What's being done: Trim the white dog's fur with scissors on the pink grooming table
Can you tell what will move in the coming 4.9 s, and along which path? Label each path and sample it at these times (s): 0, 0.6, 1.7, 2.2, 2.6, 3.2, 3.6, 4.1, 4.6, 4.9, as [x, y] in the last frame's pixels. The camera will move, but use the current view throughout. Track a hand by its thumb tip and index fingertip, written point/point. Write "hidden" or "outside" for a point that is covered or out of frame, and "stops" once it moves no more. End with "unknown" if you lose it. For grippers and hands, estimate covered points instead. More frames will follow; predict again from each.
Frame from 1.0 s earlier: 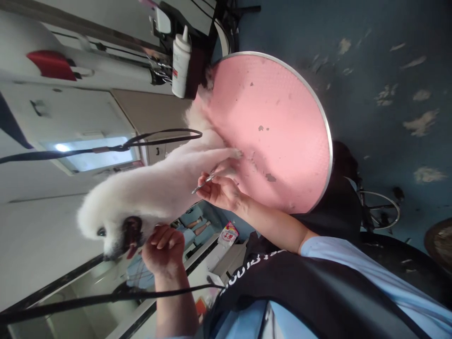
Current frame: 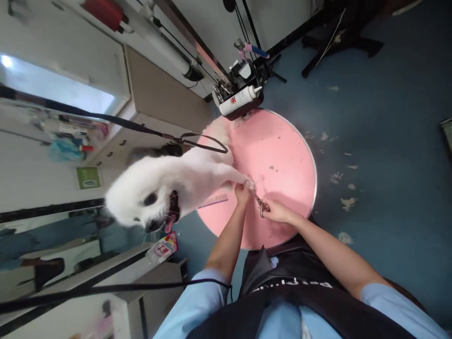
silver grooming scissors: [259, 202] [262, 208] [251, 193] [250, 188] [249, 188] [257, 197] [264, 202] [261, 204] [259, 205] [256, 204]
fluffy white dog: [175, 185] [177, 189] [177, 188] [176, 191] [181, 193] [179, 193] stops
right hand: [262, 215]/[262, 211] [269, 223]/[264, 219] [263, 198]/[252, 202] [263, 192]/[251, 196] [263, 192]/[251, 196] [269, 202]/[260, 205] [273, 210]/[266, 210] [270, 213]/[261, 209] [269, 214]/[260, 208] [267, 212]/[258, 206]

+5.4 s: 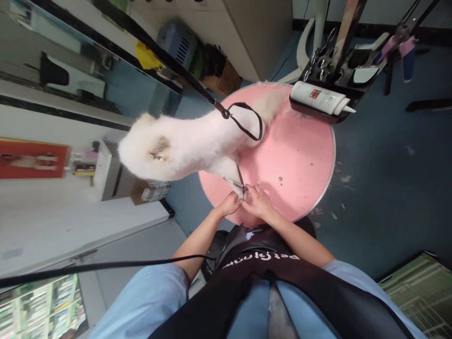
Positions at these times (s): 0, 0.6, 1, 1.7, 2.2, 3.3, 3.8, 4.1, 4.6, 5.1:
silver grooming scissors: [242, 186] [242, 180] [244, 181] [247, 204] [246, 204] [244, 191] [241, 184] [243, 185] [241, 186] [247, 202]
left hand: [242, 200]/[249, 195] [241, 202]/[248, 197] [241, 203]/[248, 197] [240, 200]/[242, 199] [245, 210]/[240, 212] [244, 211]/[245, 206] stops
right hand: [246, 199]/[244, 185] [250, 193]/[244, 183] [247, 195]/[245, 190] [251, 222]/[245, 213] [250, 215]/[241, 210] [248, 200]/[237, 195] [249, 197]/[235, 189] [250, 197]/[236, 190] [250, 200]/[236, 193] [254, 219]/[247, 213]

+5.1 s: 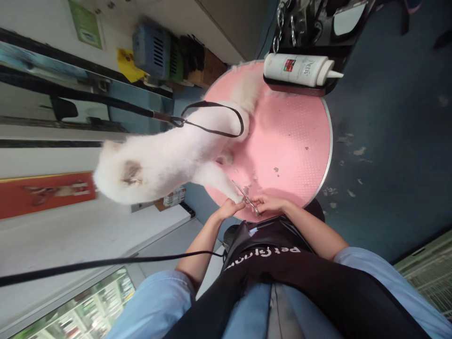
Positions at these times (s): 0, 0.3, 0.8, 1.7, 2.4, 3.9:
silver grooming scissors: [246, 199] [251, 205] [254, 208] [252, 206] [258, 203] [249, 203]
fluffy white dog: [174, 155] [173, 155] [173, 153] [174, 152] [175, 149] [191, 131]
right hand: [255, 215]/[248, 210] [255, 222]/[255, 215] [256, 224]/[257, 217] [255, 220]/[248, 210] [261, 219]/[258, 213] [255, 218]/[255, 205]

